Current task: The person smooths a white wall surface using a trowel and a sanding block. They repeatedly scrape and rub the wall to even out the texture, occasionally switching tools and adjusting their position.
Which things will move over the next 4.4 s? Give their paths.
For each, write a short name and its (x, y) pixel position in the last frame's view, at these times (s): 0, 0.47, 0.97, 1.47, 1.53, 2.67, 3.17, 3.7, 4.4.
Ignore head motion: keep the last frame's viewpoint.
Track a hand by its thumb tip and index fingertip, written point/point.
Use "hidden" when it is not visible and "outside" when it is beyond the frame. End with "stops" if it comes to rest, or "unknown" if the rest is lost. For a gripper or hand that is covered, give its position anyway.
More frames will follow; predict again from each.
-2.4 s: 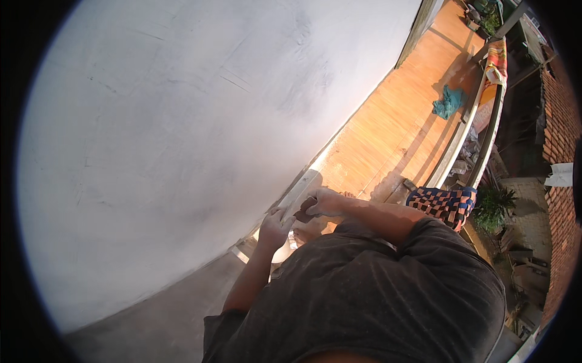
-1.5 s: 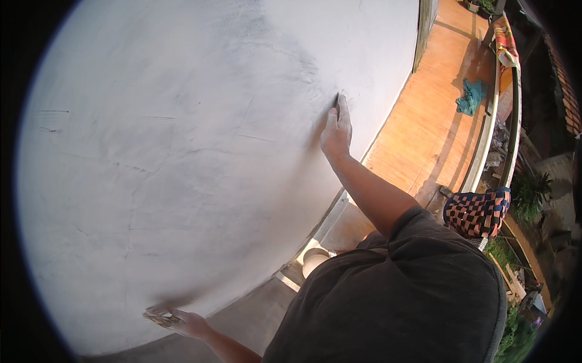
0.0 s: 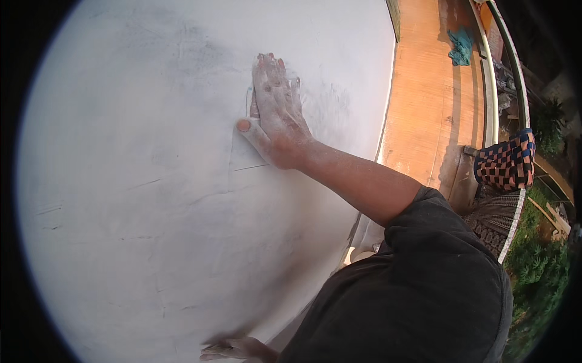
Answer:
plaster-stained putty knife: (221, 347) (221, 348) (222, 348) (221, 346) (221, 349) (262, 278) (264, 279) (263, 278) (261, 275)
folded brown sandpaper pad: (258, 98) (309, 61) (320, 97) (303, 183) (308, 170) (330, 148) hidden hidden (343, 170)
left hand: (220, 336)/(200, 346) (219, 343)/(201, 349) (219, 339)/(202, 348) (220, 340)/(203, 349) (224, 342)/(205, 351) (267, 267)/(269, 259) (266, 268)/(270, 260) (268, 268)/(270, 260) (268, 264)/(272, 256)
right hand: (239, 157)/(257, 95) (291, 69)/(322, 52) (297, 106)/(327, 83) (286, 191)/(304, 155) (293, 162)/(317, 132) (323, 139)/(339, 127) (335, 132)/(350, 128) (352, 119)/(357, 129) (346, 158)/(344, 160)

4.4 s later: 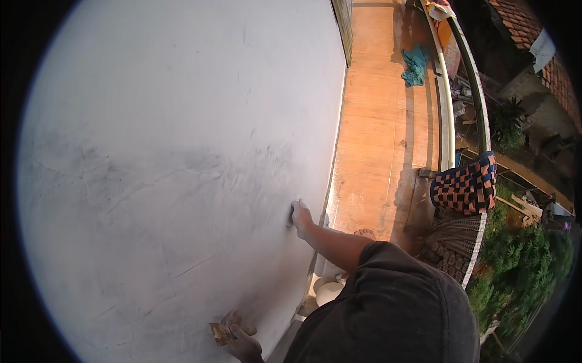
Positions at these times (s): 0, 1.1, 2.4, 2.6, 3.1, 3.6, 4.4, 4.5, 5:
plaster-stained putty knife: (226, 333) (280, 293) outside outside (329, 329) (309, 311) (323, 306) (322, 306) outside
folded brown sandpaper pad: (293, 214) (303, 268) (379, 210) (378, 198) (396, 226) (393, 234) (392, 230) (392, 231) (386, 232)
left hand: (230, 324)/(232, 314) (295, 292)/(291, 289) outside/(253, 358) outside (338, 342)/(337, 337) (319, 314)/(315, 317) (334, 314)/(328, 318) (335, 313)/(330, 317) outside
right hand: (295, 202)/(293, 203) (304, 269)/(295, 263) (373, 212)/(385, 205) (376, 206)/(385, 196) (398, 231)/(402, 222) (395, 237)/(399, 231) (393, 235)/(398, 228) (391, 236)/(397, 229) (384, 237)/(391, 228)

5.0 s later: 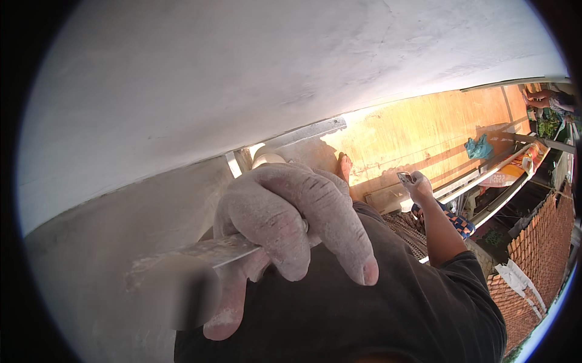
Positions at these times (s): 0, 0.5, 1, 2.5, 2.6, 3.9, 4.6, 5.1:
plaster-stained putty knife: (214, 254) outside outside (118, 196) (116, 195) (163, 122) (168, 128) (160, 129)
folded brown sandpaper pad: (406, 179) (406, 174) (405, 177) (427, 108) (428, 106) (406, 49) (375, 55) (398, 52)
left hand: (231, 320)/(302, 268) outside outside (120, 182)/(140, 164) (112, 178)/(133, 160) (184, 103)/(204, 95) (184, 108)/(202, 94) (184, 110)/(200, 96)
right hand: (402, 180)/(410, 182) (400, 172)/(412, 178) (400, 175)/(411, 180) (428, 120)/(429, 105) (434, 116)/(436, 102) (396, 30)/(441, 45) (388, 28)/(434, 38) (459, 16)/(478, 34)

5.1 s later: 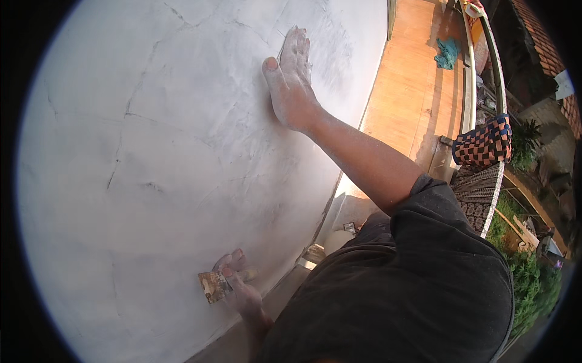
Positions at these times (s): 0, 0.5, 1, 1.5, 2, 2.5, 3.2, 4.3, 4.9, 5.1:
folded brown sandpaper pad: (273, 144) (283, 122) (291, 103) (275, 175) (296, 107) (297, 106) (298, 105) (277, 161) (316, 43) (279, 157)
right hand: (256, 84)/(290, 50) (289, 59)/(317, 50) (272, 108)/(304, 82) (258, 165)/(287, 119) (278, 114)/(309, 85) (306, 68)/(324, 64) (279, 117)/(308, 87) (252, 180)/(278, 124) (284, 66)/(320, 49) (256, 162)/(285, 111)

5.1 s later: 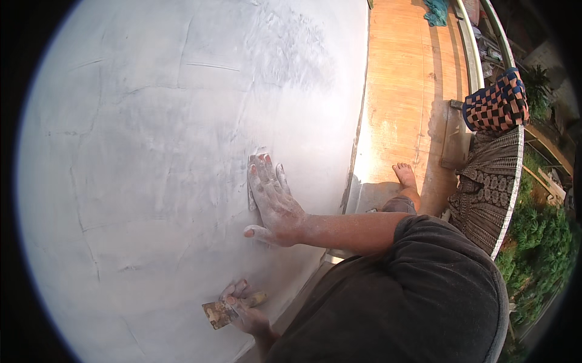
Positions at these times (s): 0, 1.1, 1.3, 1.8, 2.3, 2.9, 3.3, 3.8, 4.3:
plaster-stained putty knife: (225, 310) (232, 311) (261, 296) (264, 294) (268, 292) (263, 288) (262, 286) (271, 284) (261, 289)
folded brown sandpaper pad: (256, 184) (264, 139) (275, 124) (282, 75) (273, 163) (279, 89) (282, 74) (275, 93) (270, 190)
left hand: (225, 300)/(230, 286) (236, 299)/(242, 289) (264, 288)/(269, 281) (268, 282)/(280, 272) (275, 283)/(280, 273) (272, 287)/(273, 275) (274, 276)/(279, 271) (281, 276)/(286, 269) (272, 285)/(272, 273)
right hand: (233, 196)/(252, 132) (244, 156)/(272, 105) (256, 159)/(281, 113) (256, 120)/(291, 84) (256, 166)/(282, 117) (254, 134)/(286, 89) (257, 123)/(289, 82) (252, 139)/(284, 95) (252, 192)/(271, 138)

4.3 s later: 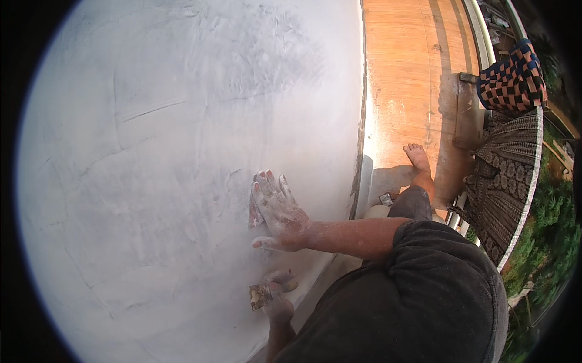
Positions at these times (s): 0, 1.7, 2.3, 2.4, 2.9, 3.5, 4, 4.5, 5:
plaster-stained putty knife: (266, 293) (286, 277) (319, 233) (317, 237) (330, 253) (339, 249) (343, 251) (340, 251) (340, 259)
folded brown sandpaper pad: (259, 203) (282, 178) (332, 220) (327, 219) (339, 240) (346, 234) (349, 232) (346, 235) (346, 244)
left hand: (277, 289)/(276, 277) (290, 271)/(303, 263) (330, 228)/(327, 223) (326, 229)/(323, 226) (340, 248)/(334, 245) (347, 243)/(340, 241) (351, 244)/(344, 243) (348, 244)/(343, 242) (347, 253)/(342, 247)
right hand: (240, 207)/(254, 146) (286, 191)/(285, 163) (338, 202)/(329, 193) (313, 170)/(311, 140) (268, 193)/(269, 144) (211, 162)/(218, 101) (191, 160)/(191, 87) (150, 209)/(119, 126) (154, 201)/(121, 130)

